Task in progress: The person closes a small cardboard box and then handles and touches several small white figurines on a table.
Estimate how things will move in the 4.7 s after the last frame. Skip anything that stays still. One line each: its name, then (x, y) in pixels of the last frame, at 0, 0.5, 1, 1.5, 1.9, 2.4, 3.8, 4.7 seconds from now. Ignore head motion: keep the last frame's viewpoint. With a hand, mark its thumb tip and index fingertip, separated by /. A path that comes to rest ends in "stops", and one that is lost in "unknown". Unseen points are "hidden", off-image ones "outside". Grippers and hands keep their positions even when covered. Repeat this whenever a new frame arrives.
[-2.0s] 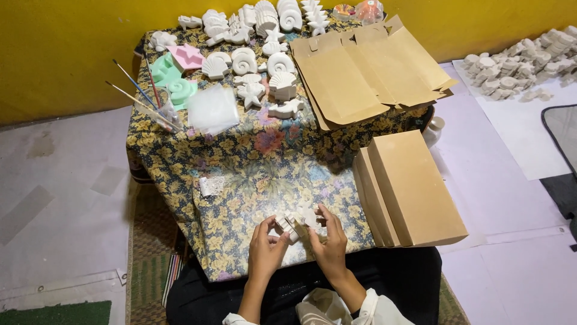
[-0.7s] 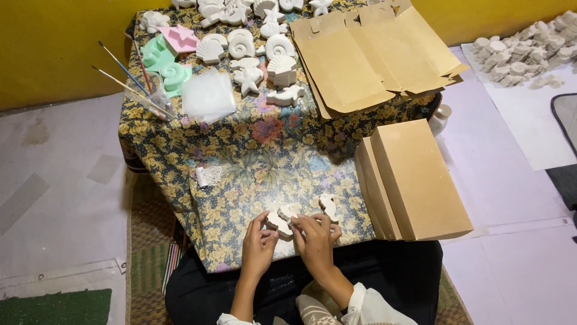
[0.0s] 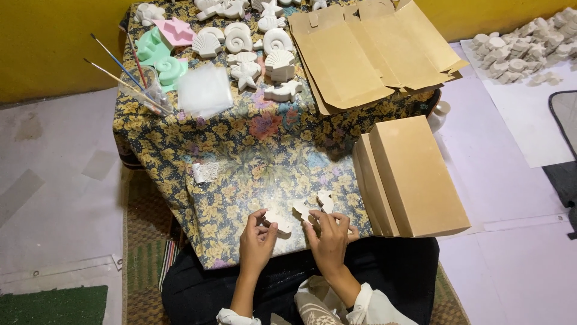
white seahorse figurine: (325, 201) (326, 203) (330, 199) (319, 164) (314, 160) (326, 179) (330, 191) (312, 165)
white dolphin figurine: (277, 222) (277, 225) (279, 224) (279, 222) (279, 222) (303, 194) (291, 202) (301, 206)
left hand: (277, 224)/(266, 211) (274, 227)/(269, 213) (273, 225)/(268, 213) (273, 223)/(267, 211) (273, 222)/(267, 209) (297, 191)/(294, 181) (285, 204)/(292, 185) (311, 211)/(295, 189)
right hand: (304, 223)/(312, 211) (320, 218)/(335, 200) (334, 208)/(337, 196) (330, 169)/(320, 170) (318, 167)/(319, 164) (326, 194)/(332, 185) (295, 222)/(300, 212) (319, 173)/(316, 171)

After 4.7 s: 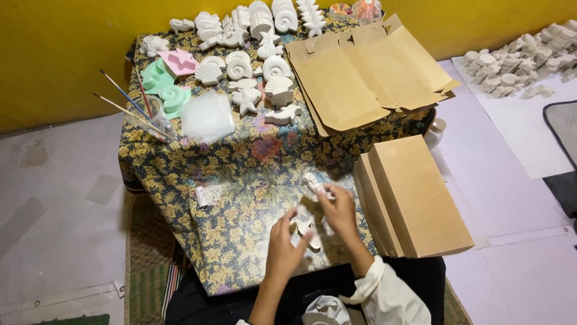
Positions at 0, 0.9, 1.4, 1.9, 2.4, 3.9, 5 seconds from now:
white seahorse figurine: hidden hidden (331, 206) (326, 202) (320, 178) stops
white dolphin figurine: (304, 226) (299, 191) (295, 196) (293, 218) (309, 239) (306, 235) (208, 262)
small patterned sandpaper roll: (201, 195) (201, 195) (201, 195) (201, 195) (201, 195) (201, 195) (210, 185)
left hand: (314, 231)/(297, 208) (315, 206)/(291, 171) (308, 211)/(287, 176) (311, 229)/(283, 198) (324, 248)/(304, 214) (323, 243)/(297, 216) (225, 271)/(192, 259)
right hand: (320, 191)/(317, 189) (323, 180)/(327, 175) (325, 215)/(333, 192) (335, 202)/(323, 193) (315, 186)/(317, 171) (322, 176)/(329, 162) (205, 191)/(207, 189)

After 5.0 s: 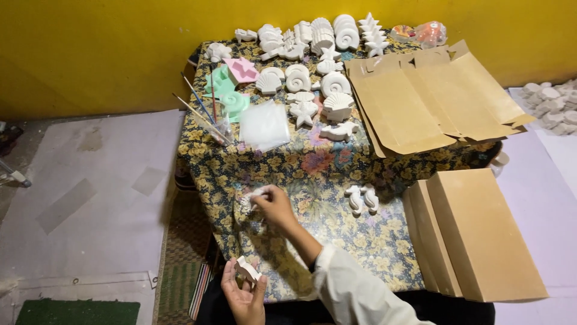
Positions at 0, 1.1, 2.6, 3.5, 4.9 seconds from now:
white dolphin figurine: (248, 269) (316, 247) (242, 203) (248, 203) (242, 203)
small patterned sandpaper roll: (259, 192) (330, 239) (252, 195) stops
left hand: (264, 281)/(232, 263) (321, 246)/(324, 247) (249, 198)/(247, 207) (256, 196)/(253, 205) (251, 202)/(248, 200)
right hand: (252, 198)/(254, 196) (335, 247)/(337, 239) (259, 199)/(262, 192) (262, 192)/(259, 193) (257, 197)/(255, 186)

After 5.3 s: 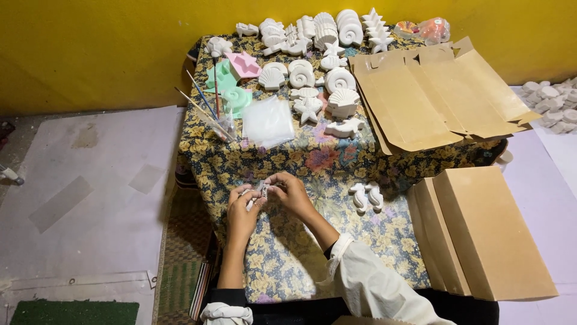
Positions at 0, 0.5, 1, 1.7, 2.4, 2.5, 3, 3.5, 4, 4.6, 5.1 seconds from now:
white dolphin figurine: (250, 204) (249, 205) (247, 206) (243, 206) (244, 206) (243, 207) (236, 205) (236, 207) (236, 209) (240, 220) (249, 255)
small patterned sandpaper roll: (261, 190) (263, 190) (259, 191) (253, 188) (253, 191) (252, 190) (246, 187) (245, 189) (243, 192) (248, 204) (255, 248)
left hand: (263, 198)/(260, 196) (264, 199)/(261, 198) (263, 198)/(257, 202) (255, 197)/(253, 200) (255, 199)/(252, 202) (255, 199)/(252, 202) (250, 197)/(245, 200) (249, 198)/(246, 204) (247, 201)/(245, 206) (251, 212)/(251, 223) (255, 257)/(260, 256)
right hand: (267, 188)/(266, 183) (265, 190)/(260, 181) (265, 189)/(261, 181) (259, 194)/(257, 188) (258, 191)/(256, 191) (260, 191)/(256, 192) (276, 193)/(272, 185) (273, 197)/(272, 192) (266, 206)/(261, 207) (300, 174)/(296, 168) (369, 271)/(387, 247)

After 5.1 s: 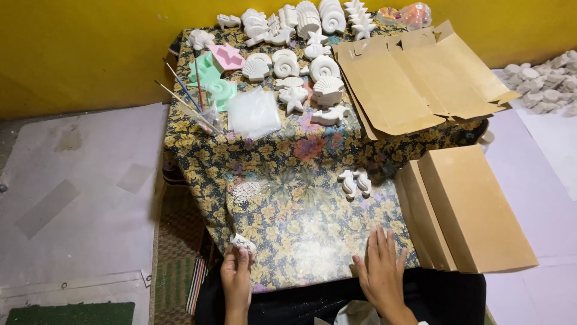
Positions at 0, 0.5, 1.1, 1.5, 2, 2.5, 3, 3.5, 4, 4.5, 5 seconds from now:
white dolphin figurine: (238, 250) (237, 254) (238, 257) (238, 259) stops
right hand: (355, 258)/(372, 234) (312, 263)/(317, 233) (305, 246)/(303, 237) (303, 232)/(307, 231) (261, 191)/(258, 180) (261, 205)/(254, 188) (256, 208)/(261, 188) (253, 213)/(262, 192) (247, 219)/(247, 198) (240, 228)/(234, 205) (258, 219)/(255, 203)

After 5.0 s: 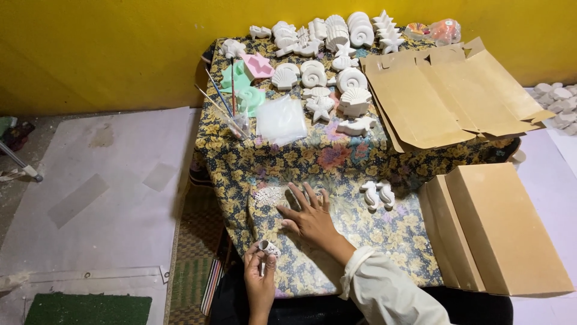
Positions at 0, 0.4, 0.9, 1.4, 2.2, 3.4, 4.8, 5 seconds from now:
white dolphin figurine: (262, 263) (262, 261) (271, 255) (338, 271) (346, 262) (336, 265) (340, 273) (329, 271)
small patterned sandpaper roll: (269, 248) (270, 246) (278, 242) (346, 266) (357, 253) (364, 254) (346, 259) (340, 259)
left hand: (274, 257)/(274, 254) (275, 255)/(275, 252) (281, 253)/(284, 251) (338, 269)/(349, 268) (347, 257)/(351, 252) (329, 262)/(333, 248) (324, 261)/(333, 248) (315, 257)/(328, 247)
right hand: (282, 221)/(279, 205) (284, 210)/(278, 195) (324, 247)/(320, 229) (357, 261)/(338, 255) (364, 266)/(356, 251) (373, 259)/(368, 244) (347, 269)/(346, 254) (342, 269)/(340, 253)

